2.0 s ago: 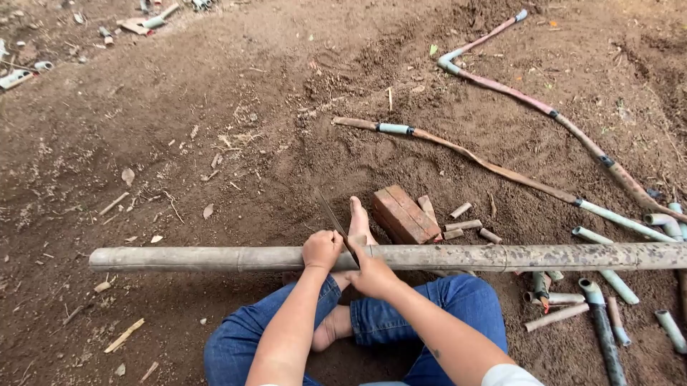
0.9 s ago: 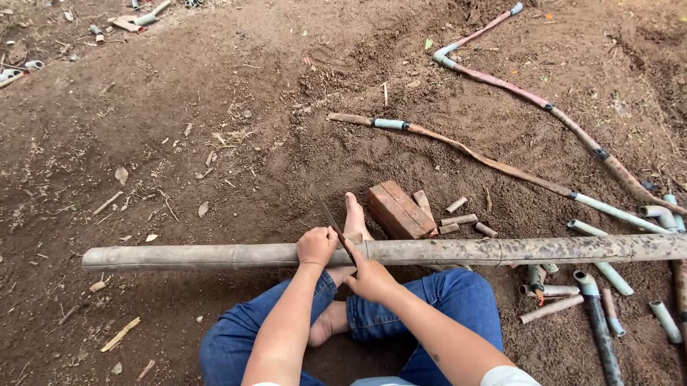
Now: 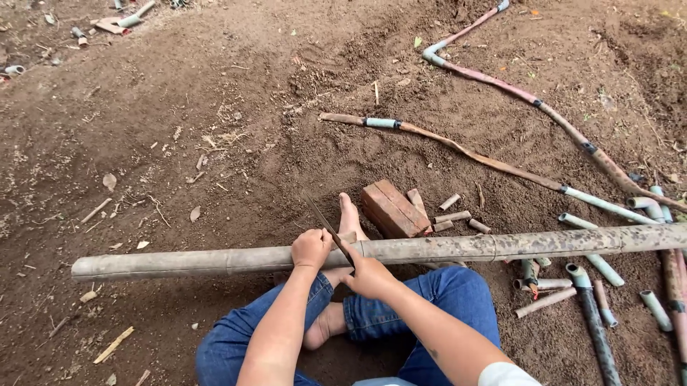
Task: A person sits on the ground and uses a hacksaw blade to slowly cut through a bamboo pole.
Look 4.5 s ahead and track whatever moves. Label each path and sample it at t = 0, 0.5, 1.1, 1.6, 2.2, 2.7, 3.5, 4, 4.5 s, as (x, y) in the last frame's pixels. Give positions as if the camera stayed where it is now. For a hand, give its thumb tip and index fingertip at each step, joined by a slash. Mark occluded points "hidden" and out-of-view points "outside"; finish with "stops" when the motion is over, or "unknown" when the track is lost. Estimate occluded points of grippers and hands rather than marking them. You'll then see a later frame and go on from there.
hacksaw blade: (334, 235) (333, 234) (337, 244) (332, 237) (337, 245) (335, 243) (336, 250) (337, 251) (331, 245)
right hand: (343, 276)/(344, 241) (344, 280)/(345, 245) (340, 279)/(342, 243) (341, 283)/(343, 247) (355, 302)/(353, 257) (354, 306)/(354, 259) (351, 293)/(351, 259) (355, 305)/(353, 260) (347, 299)/(347, 261)

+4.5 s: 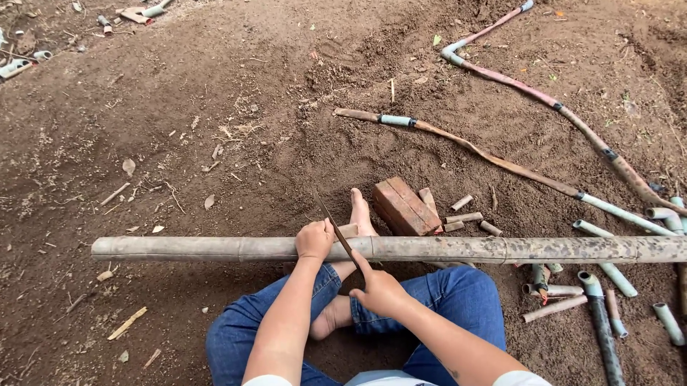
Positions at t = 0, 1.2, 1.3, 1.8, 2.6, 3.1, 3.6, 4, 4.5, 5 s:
right hand: (354, 289)/(356, 253) (355, 289)/(356, 253) (352, 283)/(354, 247) (349, 293)/(351, 246) (352, 279)/(352, 243) (357, 284)/(357, 250) (344, 282)/(346, 239) (341, 274)/(344, 234) (356, 293)/(357, 254) (356, 291)/(357, 253)

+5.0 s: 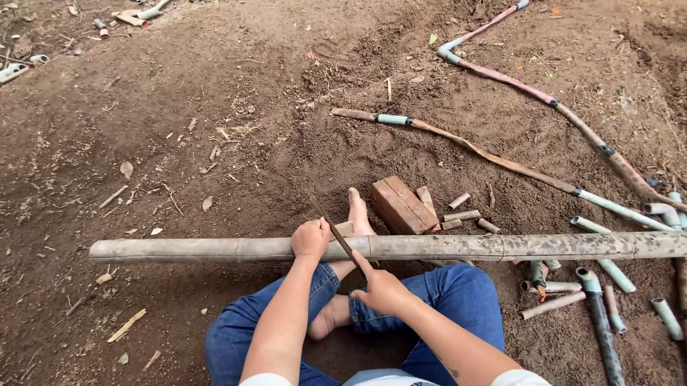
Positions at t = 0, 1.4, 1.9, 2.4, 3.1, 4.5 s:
hacksaw blade: (337, 235) (334, 233) (331, 230) (335, 236) (329, 221) (339, 236)
left hand: (324, 220)/(320, 233) (325, 224)/(320, 236) (327, 226)/(322, 237) (320, 218)/(314, 231) (320, 213)/(318, 225) (330, 241)/(322, 234)
right hand: (356, 289)/(356, 252) (348, 278)/(346, 242) (344, 280)/(345, 241) (357, 295)/(358, 255) (351, 281)/(351, 238) (358, 290)/(358, 254)

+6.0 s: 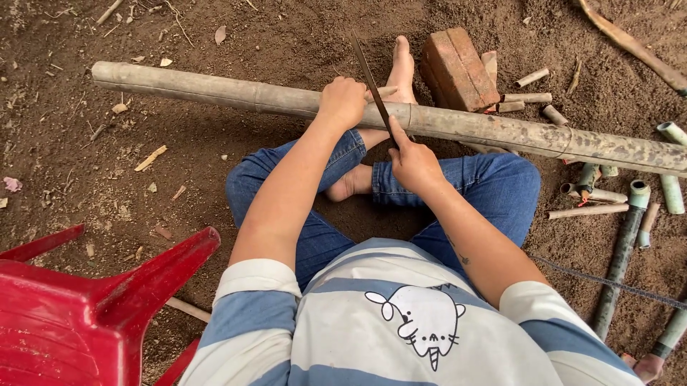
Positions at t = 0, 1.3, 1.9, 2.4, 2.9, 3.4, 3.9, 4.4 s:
hacksaw blade: (374, 90) (365, 95) (363, 99) (360, 95) (362, 92) (359, 91) (356, 91) (355, 73)
short tan pipe piece: (379, 92) (368, 89) (366, 90) (364, 86) (368, 90) (364, 86) (364, 85) (371, 88)
left hand: (363, 103)/(359, 99) (355, 95)/(348, 98) (352, 98)/(346, 101) (352, 96)/(346, 98) (351, 99)/(344, 101) stops
right hand: (395, 149)/(395, 115) (399, 158)/(393, 126) (397, 163)/(389, 133) (393, 162)/(386, 129) (398, 158)/(390, 127) (395, 158)/(387, 129) (388, 157)/(379, 125) (381, 127)/(371, 97)

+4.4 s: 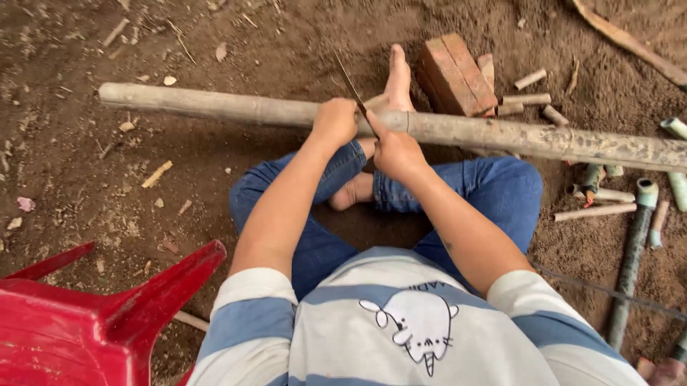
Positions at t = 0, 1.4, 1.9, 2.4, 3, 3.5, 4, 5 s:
hacksaw blade: (353, 91) (354, 95) (361, 97) (373, 105) (379, 110) (373, 111) stops
short tan pipe piece: (370, 103) (370, 100) (373, 101) (384, 109) (388, 116) stops
left hand: (351, 118)/(350, 118) (352, 116)/(351, 118) (353, 110)/(351, 112) (369, 111)/(361, 116) (372, 119)/(367, 121) stops
right hand: (380, 142)/(369, 113) (387, 147)/(378, 117) (387, 148)/(378, 117) (389, 160)/(389, 126) (389, 165)/(394, 135) (385, 162)/(390, 131) (389, 161)/(392, 131) (390, 154)/(388, 127)

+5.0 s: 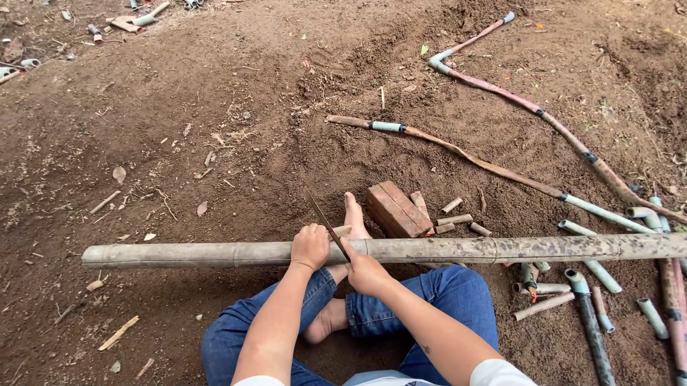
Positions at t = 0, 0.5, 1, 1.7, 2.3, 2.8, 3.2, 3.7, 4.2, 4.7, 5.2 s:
hacksaw blade: (331, 229) (337, 242) (332, 237) (335, 238) (341, 248) (329, 229) (330, 233) (334, 235) (332, 233) (334, 241) (334, 241)
left hand: (328, 234)/(322, 236) (326, 233)/(320, 237) (320, 230)/(315, 238) stops
right hand: (349, 260)/(344, 239) (364, 281)/(356, 259) (356, 271)/(347, 247) (351, 271)/(348, 249) (364, 295)/(360, 262) (348, 265)/(342, 243) (349, 266)/(345, 247) (360, 275)/(355, 253) (342, 257)/(340, 235) (347, 264)/(344, 244) (354, 278)/(353, 255)

